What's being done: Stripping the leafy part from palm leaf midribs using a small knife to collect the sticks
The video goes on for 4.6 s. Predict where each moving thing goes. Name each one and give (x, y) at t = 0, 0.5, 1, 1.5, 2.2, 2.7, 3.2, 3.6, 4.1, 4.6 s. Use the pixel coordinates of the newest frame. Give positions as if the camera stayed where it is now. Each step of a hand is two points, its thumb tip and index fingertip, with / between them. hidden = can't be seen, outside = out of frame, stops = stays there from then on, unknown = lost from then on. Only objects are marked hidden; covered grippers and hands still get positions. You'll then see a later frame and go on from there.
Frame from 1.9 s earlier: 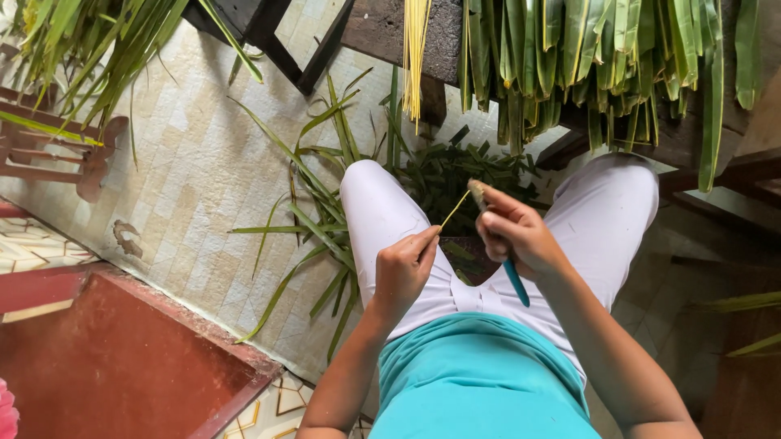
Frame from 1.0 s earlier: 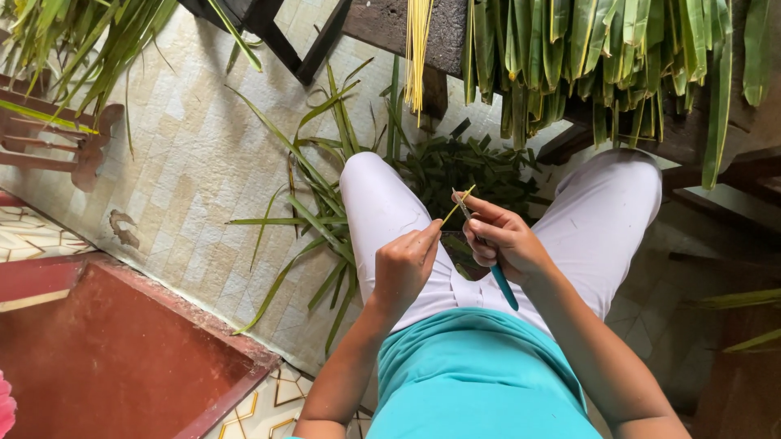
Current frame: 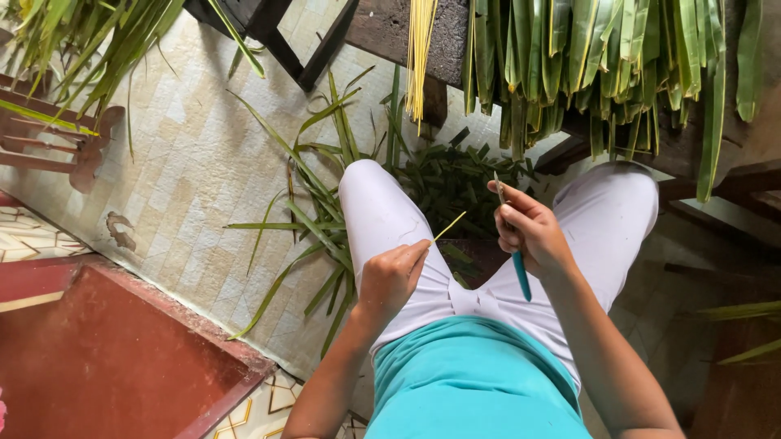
small knife with teal handle: (514, 241) (487, 255) (479, 257) (462, 248) (486, 222) (481, 211) (495, 213) (492, 212) (497, 211) (494, 205)
thin yellow palm midrib stick: (437, 237) (363, 134) (420, 168) (351, 136) (418, 7) hidden hidden hidden hidden hidden
long green palm leaf: (469, 59) (469, 59) (469, 59) (469, 59) (469, 59) (469, 59) (469, 59) (445, 9) outside outside
left hand: (426, 250)/(431, 242) (446, 214)/(447, 223) (443, 217)/(450, 215) (387, 207)/(388, 191) (424, 87)/(420, 74) (468, 180)/(484, 188) (458, 111)/(452, 82) (445, 89)/(440, 72) (455, 80)/(443, 64) (431, 72)/(445, 65)
right hand: (503, 208)/(494, 182) (470, 231)/(466, 211) (455, 243)/(453, 215) (436, 234)/(440, 205) (466, 205)/(467, 183) (480, 173)/(475, 162) (492, 183)/(487, 171) (486, 185)/(481, 174) (485, 186)/(485, 171) (481, 178)/(479, 163)

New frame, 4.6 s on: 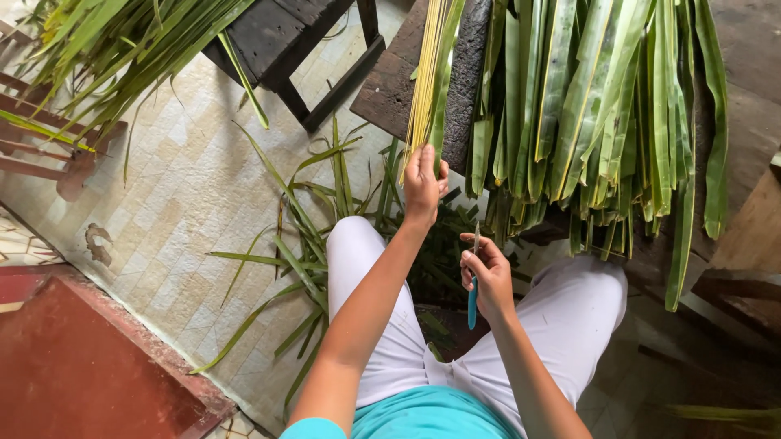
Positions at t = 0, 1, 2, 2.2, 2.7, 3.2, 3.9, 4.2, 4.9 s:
small knife with teal handle: (473, 278) (475, 293) (462, 306) (458, 300) (457, 296) (473, 299) (467, 297) (465, 300) (466, 290)
long green palm leaf: (445, 76) (443, 140) (485, 176) (465, 174) (480, 185) (466, 186) (467, 186) (467, 187) (479, 184)
left hand: (426, 147)/(440, 140) (427, 257)/(443, 251) (433, 271)/(438, 288) (430, 271)/(434, 290) (431, 284)/(432, 305) (429, 291)/(426, 312) (428, 292)/(439, 266) (420, 285)/(434, 271) (431, 288)/(440, 265)
right hand: (463, 251)/(463, 235) (467, 266)/(461, 243) (451, 289)/(440, 260) (451, 292)/(441, 265) (450, 289)/(446, 253) (460, 274)/(456, 244) (454, 268)/(454, 237) (450, 272)/(450, 239) (460, 258)/(467, 227)

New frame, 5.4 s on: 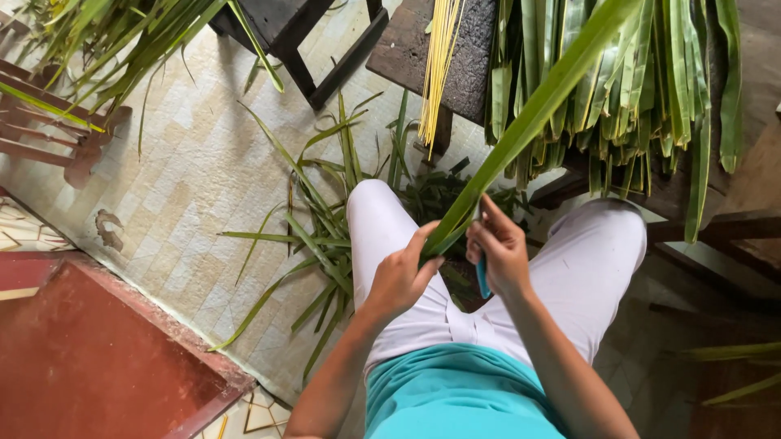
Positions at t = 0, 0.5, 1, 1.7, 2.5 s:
small knife with teal handle: (480, 254) (486, 244) (484, 256) (481, 268) (498, 249)
long green palm leaf: (525, 128) (503, 132) (490, 169) (475, 193) (475, 220)
left hand: (437, 263)/(438, 225) (413, 276)/(428, 251) (448, 250)/(457, 231) (444, 252)/(457, 228) (446, 267)/(456, 255)
right hand: (475, 223)/(484, 190) (483, 208)/(490, 174) (480, 224)/(488, 189) (474, 236)/(481, 202) (498, 213)/(509, 181)

